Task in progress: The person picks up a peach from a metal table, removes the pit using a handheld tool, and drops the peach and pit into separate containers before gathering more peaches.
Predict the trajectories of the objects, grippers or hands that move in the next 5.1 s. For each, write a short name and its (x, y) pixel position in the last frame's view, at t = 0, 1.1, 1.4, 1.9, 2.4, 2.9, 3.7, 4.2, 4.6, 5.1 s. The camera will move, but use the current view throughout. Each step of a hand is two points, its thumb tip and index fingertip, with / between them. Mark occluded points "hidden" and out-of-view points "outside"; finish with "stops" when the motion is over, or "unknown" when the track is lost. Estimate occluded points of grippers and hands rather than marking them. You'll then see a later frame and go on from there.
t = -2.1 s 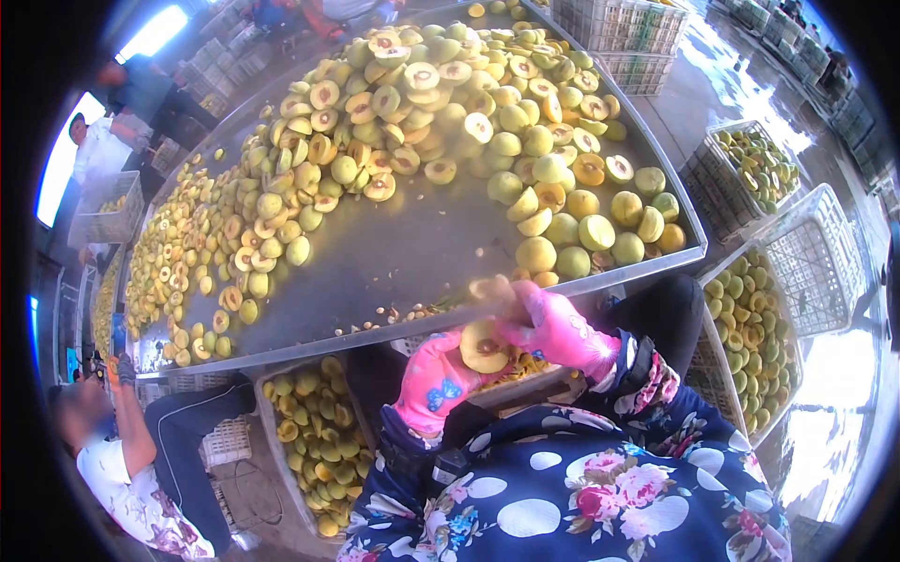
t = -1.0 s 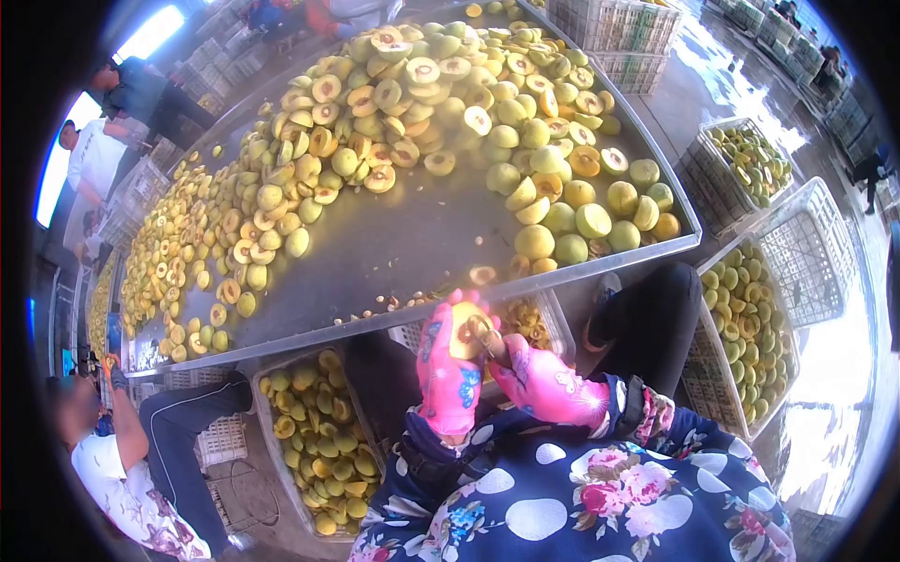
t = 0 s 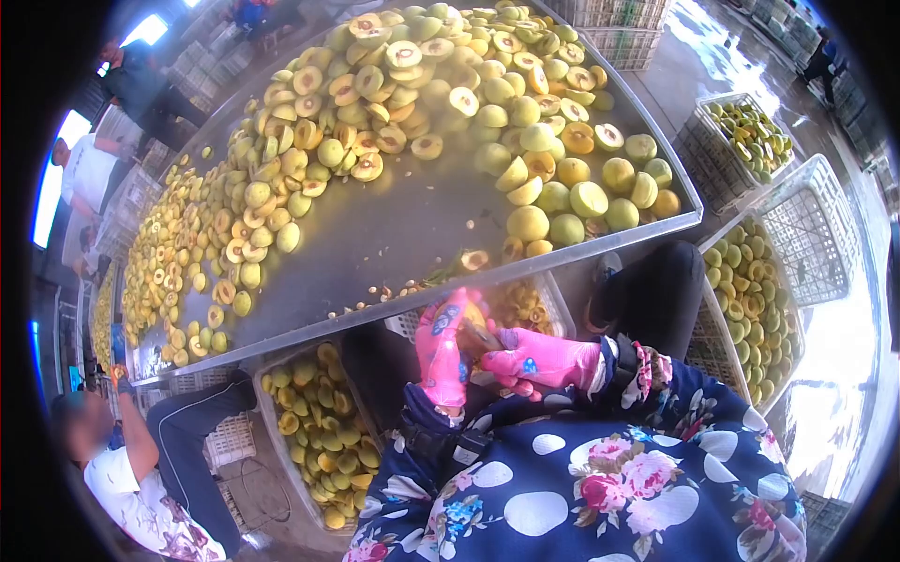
metal pitting tool with wooden handle: (482, 336) (474, 341) (468, 336) (497, 347) (491, 354) (493, 358) (521, 327) (511, 323) (500, 318) (462, 282)
yellow peach half: (470, 322) (467, 318) (446, 318) (313, 481) hidden hidden hidden hidden hidden hidden
yellow peach half: hidden hidden hidden hidden hidden hidden hidden (294, 236) (343, 278) (418, 291)
left hand: (458, 295)/(464, 290) (446, 296)/(458, 285) (425, 300)/(435, 292) (323, 472)/(307, 475) (335, 521)/(328, 519) (349, 490)/(335, 492) (255, 298)/(247, 296) (286, 219)/(294, 218) (307, 267)/(334, 242) (390, 288)/(405, 254)
right hand: (485, 365)/(502, 379) (485, 359)/(483, 372) (476, 358)/(481, 371) (498, 361)/(505, 365) (495, 369)/(502, 370) (496, 371)/(503, 372) (524, 342)/(529, 347) (529, 348)/(522, 335) (497, 343)/(497, 336) (451, 315)/(447, 301)

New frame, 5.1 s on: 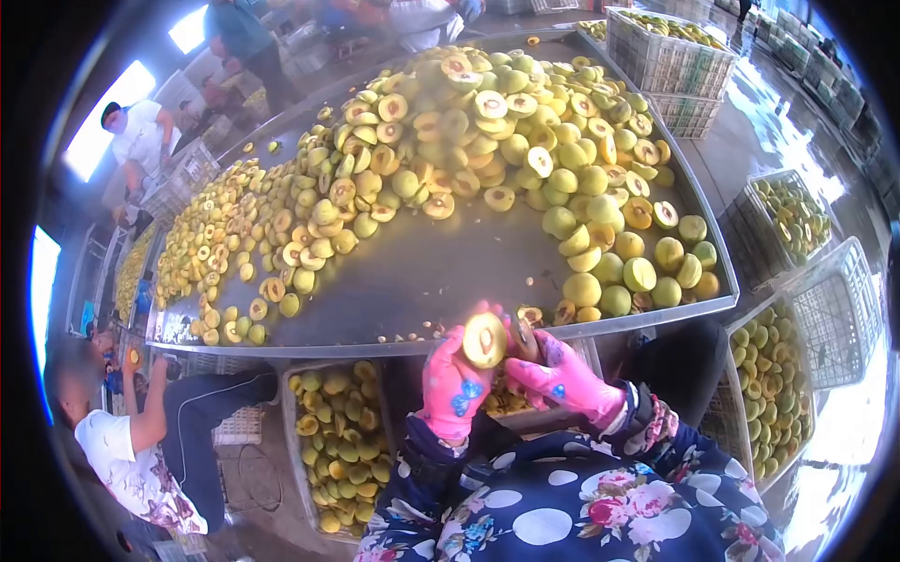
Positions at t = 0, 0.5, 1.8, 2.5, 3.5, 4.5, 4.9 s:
metal pitting tool with wooden handle: (525, 339) (521, 337) (514, 390) (533, 393) (504, 310) (501, 279) (501, 279)
yellow peach half: (484, 340) (499, 360) (508, 373) (515, 378) hidden hidden hidden
left hand: (460, 333)/(477, 304) (481, 342)/(504, 333) (499, 347)/(516, 347) (508, 361)/(521, 352) (353, 471)/(339, 465) (674, 265)/(692, 236) (641, 211)/(646, 217)
right hand: (511, 367)/(507, 352) (525, 357)/(524, 329) (523, 416)/(526, 401) (530, 422)/(525, 438) (515, 340)/(517, 317) (721, 223)/(717, 198) (695, 244)/(696, 235)

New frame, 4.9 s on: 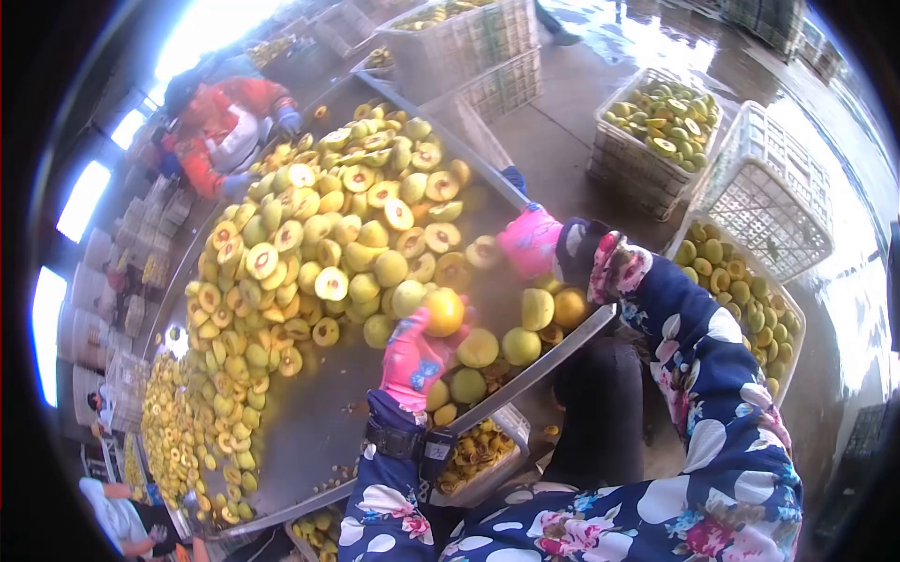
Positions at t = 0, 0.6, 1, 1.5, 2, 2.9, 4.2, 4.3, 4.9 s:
orange-yellow peach half: (442, 312) (400, 367) (379, 388) (385, 389) (383, 405) (372, 412) (346, 429) (344, 431) (395, 373)
pale green peach half: (497, 289) (437, 370) (419, 384) (419, 388) (413, 397) (403, 413) (371, 430) (368, 431) (418, 383)
green peach half: (550, 276) (550, 276) (538, 270) (522, 263) (407, 433) (391, 444) (366, 461) (363, 462) (409, 409)
handful of yellow-green peach halves: hidden hidden hidden hidden (521, 338) hidden (504, 355) (491, 358) (456, 375)
left hand: (417, 309)/(443, 292) (367, 377)/(402, 342) (351, 400)/(385, 364) (356, 400)/(396, 365) (359, 414)/(396, 387) (347, 419)/(379, 392) (328, 436)/(353, 410) (326, 438)/(350, 411) (371, 373)/(403, 356)
right hand: (532, 268)/(529, 255) (449, 384)/(435, 339) (567, 283)/(540, 260) (535, 292)/(538, 260) (435, 449)/(398, 399) (533, 351)/(542, 337) (517, 354)/(511, 330) (511, 353)/(505, 331) (472, 361)/(461, 348)

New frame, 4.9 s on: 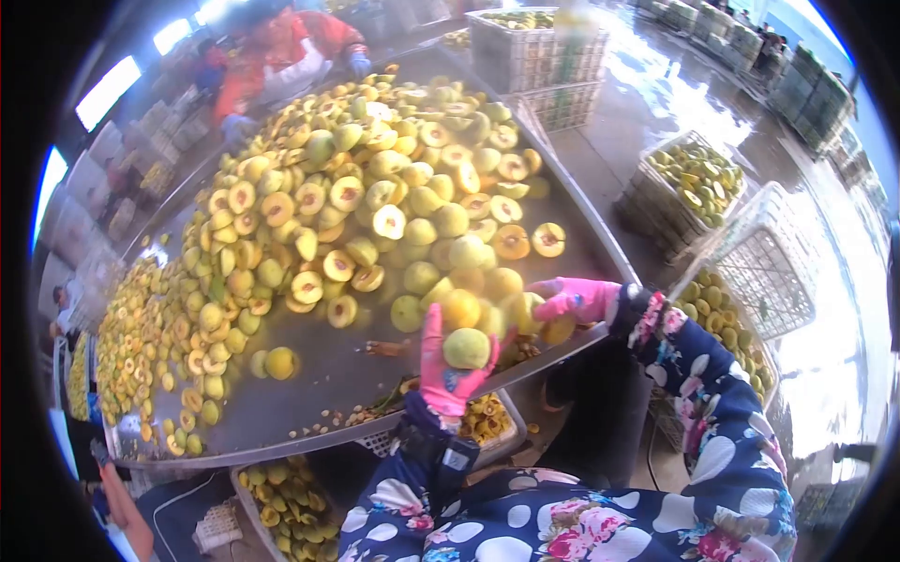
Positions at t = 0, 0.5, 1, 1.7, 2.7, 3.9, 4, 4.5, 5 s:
orange-yellow peach half: (458, 311) (414, 337) (292, 456) (280, 242) (82, 421) hidden hidden hidden hidden
pale green peach half: (488, 322) (457, 352) (328, 458) (305, 240) (84, 404) hidden hidden hidden hidden
green peach half: (465, 348) (424, 393) (324, 496) (284, 280) (82, 435) hidden hidden hidden hidden
handful of yellow-green peach halves: (537, 316) (482, 376) (403, 449) (325, 195) (77, 262) hidden hidden hidden hidden
left hand: (433, 305)/(470, 296) (377, 342)/(434, 318) (271, 468)/(300, 434) (255, 254)/(292, 225) (77, 399)/(87, 376) (96, 341)/(107, 334) (79, 315)/(90, 310) unknown
right hand: (538, 314)/(516, 307) (537, 347)/(480, 325) (467, 395)/(405, 379) (382, 192)/(355, 214) (104, 238)/(110, 268) (118, 333)/(123, 344) (100, 312)/(100, 326) (65, 257)/(69, 264) (173, 321)/(184, 335)

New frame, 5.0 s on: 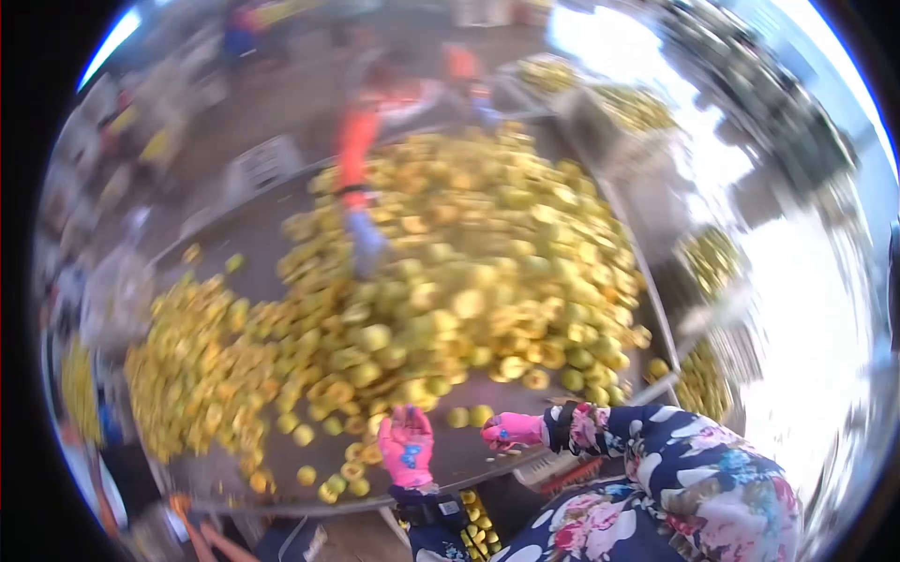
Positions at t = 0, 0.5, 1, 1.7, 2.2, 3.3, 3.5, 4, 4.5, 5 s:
golden peach half: (657, 368) (657, 368) (660, 368) (665, 367) (655, 387) (653, 380) (640, 380) hidden hidden hidden
left hand: (382, 419)/(395, 410) (616, 358)/(613, 353) (615, 389)/(616, 373) (569, 385)/(568, 371) (603, 357)/(608, 342) (601, 370)/(591, 350) (605, 377)/(591, 369) (571, 379)/(571, 376) (525, 328)/(514, 299) (518, 338)/(512, 311)
right hand: (484, 435)/(481, 436) (661, 389)/(659, 383) (647, 368)/(647, 361) (676, 363)/(660, 357) (662, 384)/(652, 375) (664, 377)/(650, 369) (646, 383)/(635, 369) (622, 338)/(617, 322) (553, 294)/(551, 275) (553, 310)/(541, 287)

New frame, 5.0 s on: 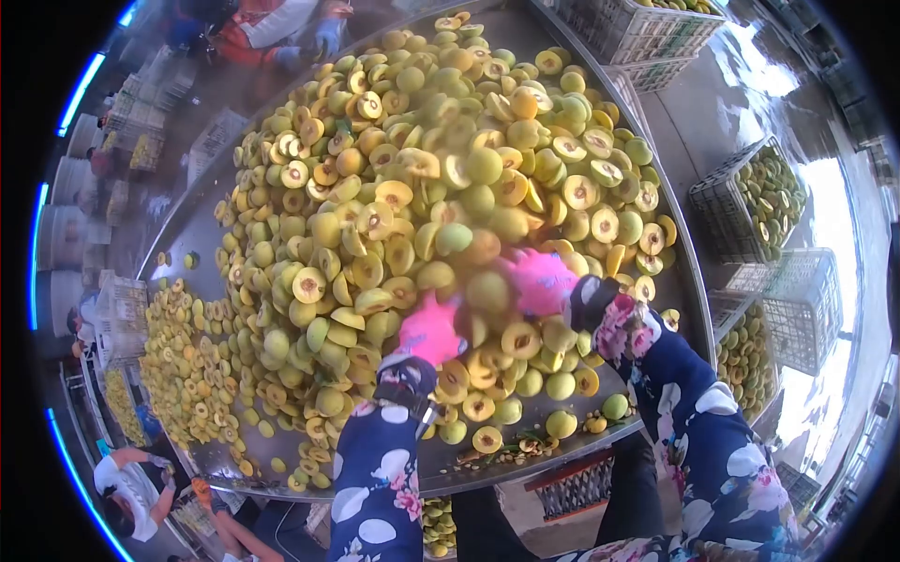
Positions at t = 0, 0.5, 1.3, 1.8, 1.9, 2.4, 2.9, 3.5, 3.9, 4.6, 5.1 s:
pale yellow-green peach half: hidden hidden hidden hidden hidden hidden hidden (336, 361) (367, 366) (387, 415) (458, 425)
left hand: (458, 345)/(454, 297) (434, 395)/(416, 351) (402, 401)/(374, 363) (336, 351)/(310, 309) (345, 359)/(319, 316) (417, 430)/(405, 388) (290, 357)/(258, 328) (331, 380)/(305, 354) (332, 396)/(319, 379) (358, 439)/(359, 419) (255, 345)/(243, 339)
right hand: (518, 297)/(496, 257) (609, 293)/(583, 265) (530, 322)/(508, 307) (352, 312)/(352, 285) (370, 322)/(369, 299) (468, 344)/(450, 329) (330, 364)/(315, 349) (338, 336)/(325, 355) (369, 357)/(361, 359) (389, 411)/(374, 406) (458, 424)/(443, 420)

